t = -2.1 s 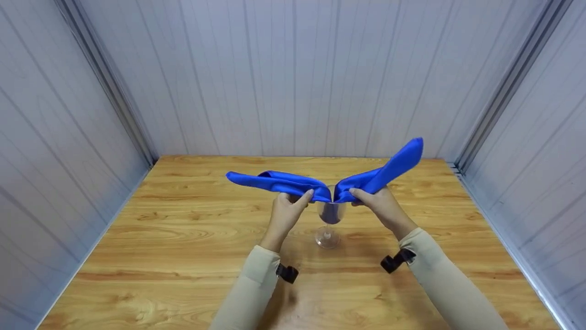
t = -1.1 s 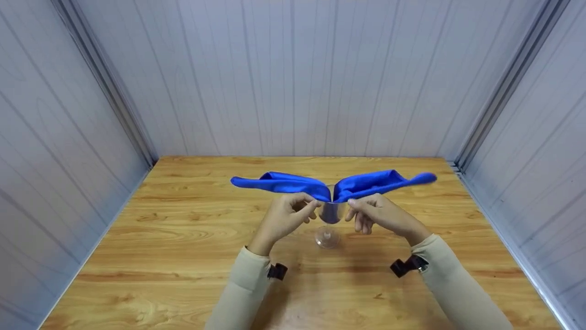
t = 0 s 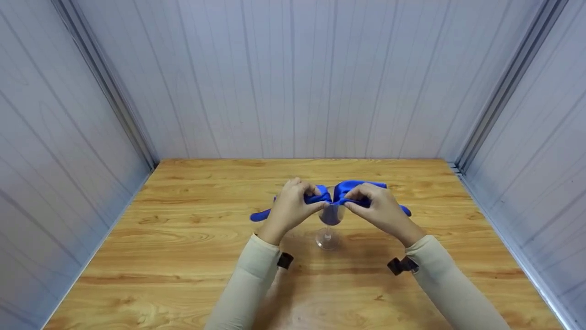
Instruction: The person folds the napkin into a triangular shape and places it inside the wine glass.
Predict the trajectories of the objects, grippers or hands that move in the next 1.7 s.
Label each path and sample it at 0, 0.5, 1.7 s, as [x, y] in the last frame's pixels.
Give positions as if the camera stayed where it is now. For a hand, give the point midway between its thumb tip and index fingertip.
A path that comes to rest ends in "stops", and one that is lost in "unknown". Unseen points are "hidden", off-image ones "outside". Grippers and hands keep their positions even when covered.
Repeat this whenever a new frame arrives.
left hand: [319, 201] [318, 208] [307, 196]
right hand: [342, 202] [345, 209] [358, 195]

